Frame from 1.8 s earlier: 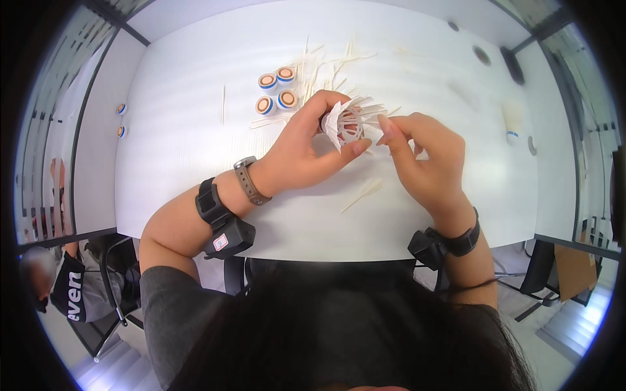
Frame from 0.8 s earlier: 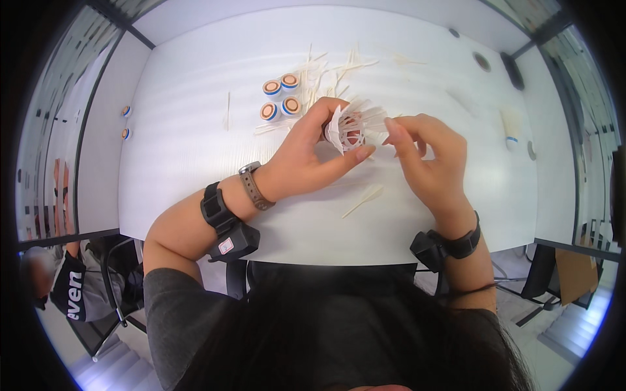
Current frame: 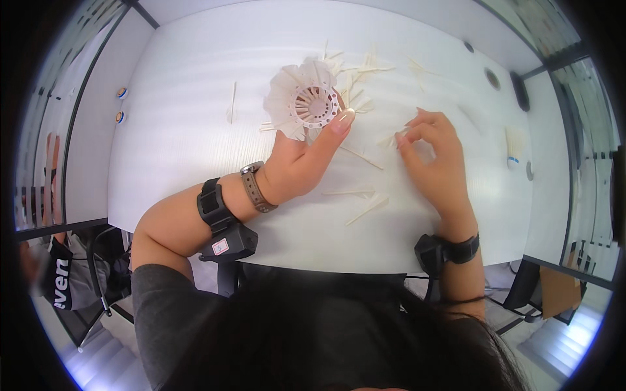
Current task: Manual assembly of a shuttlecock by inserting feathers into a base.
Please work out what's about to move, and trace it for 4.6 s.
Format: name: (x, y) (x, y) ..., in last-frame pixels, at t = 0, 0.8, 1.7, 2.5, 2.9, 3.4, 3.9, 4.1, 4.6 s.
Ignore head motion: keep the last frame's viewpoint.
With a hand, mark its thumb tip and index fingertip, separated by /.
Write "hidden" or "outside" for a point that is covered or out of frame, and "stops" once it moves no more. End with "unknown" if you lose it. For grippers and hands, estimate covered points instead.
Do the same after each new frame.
white feather shuttlecock: (307, 100) (329, 94) (354, 143) (359, 160) (356, 161) (355, 159) (357, 160) (361, 160) (358, 153)
white feather: hidden hidden (388, 113) (410, 138) (411, 137) (409, 143) (409, 142) (414, 139) (412, 137)
left hand: (347, 120)/(347, 101) (357, 127)/(343, 82) (379, 165)/(377, 141) (371, 182)/(369, 165) (376, 181)/(365, 166) (378, 174)/(361, 159) (380, 184)/(361, 165) (380, 186)/(371, 163) (381, 183)/(374, 165)
right hand: (398, 143)/(408, 146) (388, 172)/(380, 137) (450, 161)/(406, 109) (404, 147)/(409, 146) (411, 141)/(411, 141) (422, 135)/(416, 130) (395, 147)/(392, 149) (402, 140)/(396, 142) (405, 140)/(397, 143)

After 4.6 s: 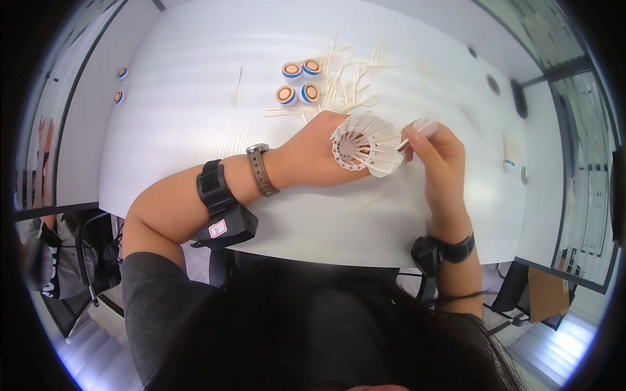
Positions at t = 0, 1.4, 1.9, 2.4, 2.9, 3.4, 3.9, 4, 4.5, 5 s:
white feather shuttlecock: (363, 145) (365, 116) (366, 124) (364, 129) (360, 129) (358, 126) (339, 128) (341, 128) (351, 143) (348, 136)
white feather: (417, 132) (427, 137) (416, 140) (412, 140) (411, 141) (413, 139) (399, 137) (401, 136) (415, 148) (413, 137)
left hand: (384, 175)/(378, 158) (385, 152)/(377, 104) (382, 150)/(380, 106) (375, 148)/(379, 109) (370, 146)/(375, 114) (374, 147)/(371, 108) (375, 143)/(371, 129) (375, 147)/(368, 136) (380, 159)/(371, 150) (378, 152)/(368, 142)
right hand: (410, 134)/(402, 137) (423, 136)/(420, 135) (414, 141)/(413, 132) (412, 143)/(411, 134) (409, 143)/(408, 137) (410, 137)/(408, 141) (417, 127)/(395, 149) (420, 126)/(397, 148) (436, 120)/(419, 145) (424, 140)/(406, 141)

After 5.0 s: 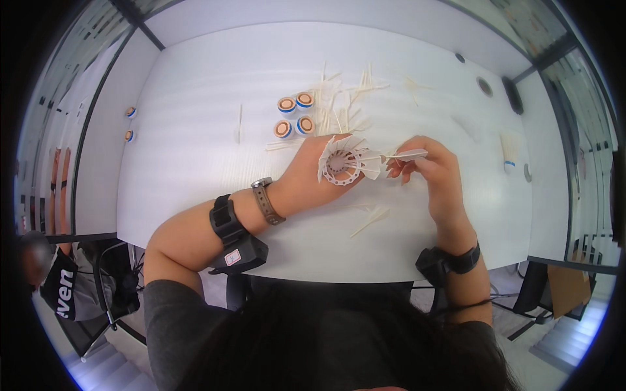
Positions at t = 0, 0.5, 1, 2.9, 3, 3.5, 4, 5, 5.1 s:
white feather shuttlecock: (345, 161) (343, 160) (345, 165) (358, 151) (358, 149) (356, 145) (357, 152) (360, 159) (361, 154)
white feather: (405, 155) (407, 150) (406, 152) (403, 173) (399, 171) (392, 174) (394, 170) (406, 159) (405, 156)
left hand: (375, 174)/(365, 166) (377, 172)/(366, 165) (368, 179)/(367, 166) (377, 178)/(372, 139) (377, 177)/(370, 139) (375, 173)/(367, 138) (369, 176)/(367, 143) (374, 185)/(373, 140) (374, 180)/(371, 139)
right hand: (415, 157)/(400, 160) (409, 148)/(403, 157) (398, 153)/(399, 158) (400, 175)/(399, 156) (399, 177)/(397, 158) (402, 182)/(393, 161) (398, 178)/(394, 162) (405, 164)/(399, 158) (404, 163)/(397, 158)

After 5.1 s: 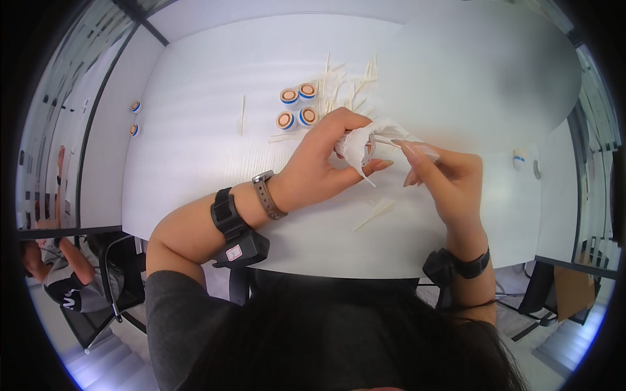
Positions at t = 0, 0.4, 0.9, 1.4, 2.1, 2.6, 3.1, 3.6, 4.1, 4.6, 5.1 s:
white feather shuttlecock: (364, 146) (362, 137) (362, 143) (366, 162) (365, 164) (356, 163) (360, 157) (360, 162) stops
white feather: (409, 148) (410, 153) (402, 154) (398, 157) (395, 169) (388, 169) (392, 168) (390, 168) (391, 171) (392, 173) (387, 176)
left hand: (377, 172)/(373, 130) (376, 171)/(370, 145) (381, 176)/(374, 139) (378, 183)/(379, 145) (373, 189)/(375, 154) (375, 187)/(372, 159) (378, 183)/(374, 157) (374, 185)/(373, 158) (375, 184)/(373, 159) (374, 185)/(376, 157) (370, 187)/(374, 161)
right hand: (407, 154)/(400, 149) (406, 158)/(397, 150) (400, 159)/(392, 150) (394, 165)/(393, 159) (388, 171)/(389, 171) (387, 172)/(390, 173) (388, 172)/(390, 177) (388, 175)/(388, 172) (388, 175)/(392, 175) (386, 176)/(387, 178) (386, 181)/(388, 180)

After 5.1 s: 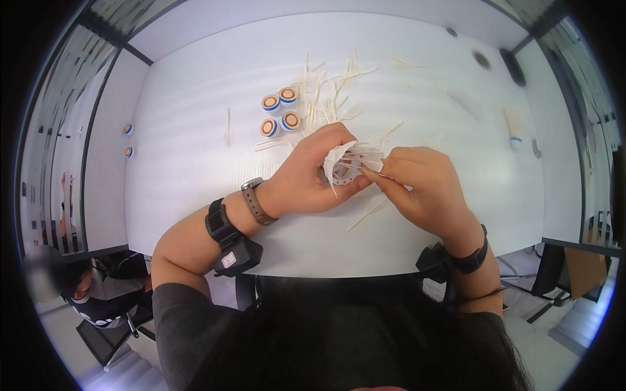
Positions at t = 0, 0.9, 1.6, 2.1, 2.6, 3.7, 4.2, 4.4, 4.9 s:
white feather shuttlecock: (346, 163) (343, 164) (342, 165) (343, 164) (356, 163) (369, 163) (345, 160) (341, 165) (341, 165)
white feather: (377, 172) (372, 172) (374, 172) (374, 170) (385, 155) (400, 158) (378, 155) (371, 158) (367, 154)
left hand: (362, 184)/(363, 158) (349, 176)/(352, 155) (350, 176)/(351, 154) (352, 175)/(354, 149) (358, 185)/(363, 149) (358, 178)/(379, 138) (348, 179)/(361, 133) (346, 179)/(359, 131) (353, 183)/(362, 129)
right hand: (376, 178)/(377, 176) (369, 173)/(377, 181) (366, 174)/(371, 177) (368, 173)/(371, 172) (373, 160)/(372, 168) (370, 160)/(363, 151) (359, 160)/(357, 155) (356, 161)/(356, 151) (357, 159)/(355, 150)

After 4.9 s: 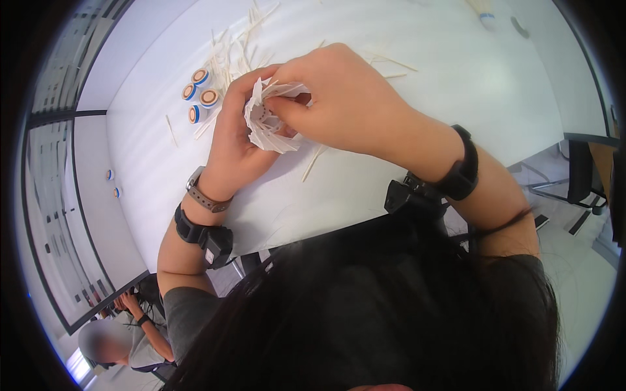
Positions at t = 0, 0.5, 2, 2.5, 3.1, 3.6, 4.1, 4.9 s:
white feather shuttlecock: (268, 115) (267, 117) (215, 126) (318, 180) (267, 116) (258, 96) (258, 89) (255, 94)
left hand: (294, 129)/(274, 69) (297, 129)/(266, 56) (255, 100)/(234, 93) (315, 168)/(304, 148) (286, 97)/(258, 107) (279, 92)/(261, 85) (279, 90)/(272, 76) (281, 87)/(273, 85)
right hand: (280, 102)/(279, 94) (278, 101)/(276, 98) (298, 139)/(289, 114) (314, 135)/(272, 93) (308, 89)/(287, 79) (310, 80)/(295, 76) (309, 79)/(294, 78) (319, 68)/(300, 71)

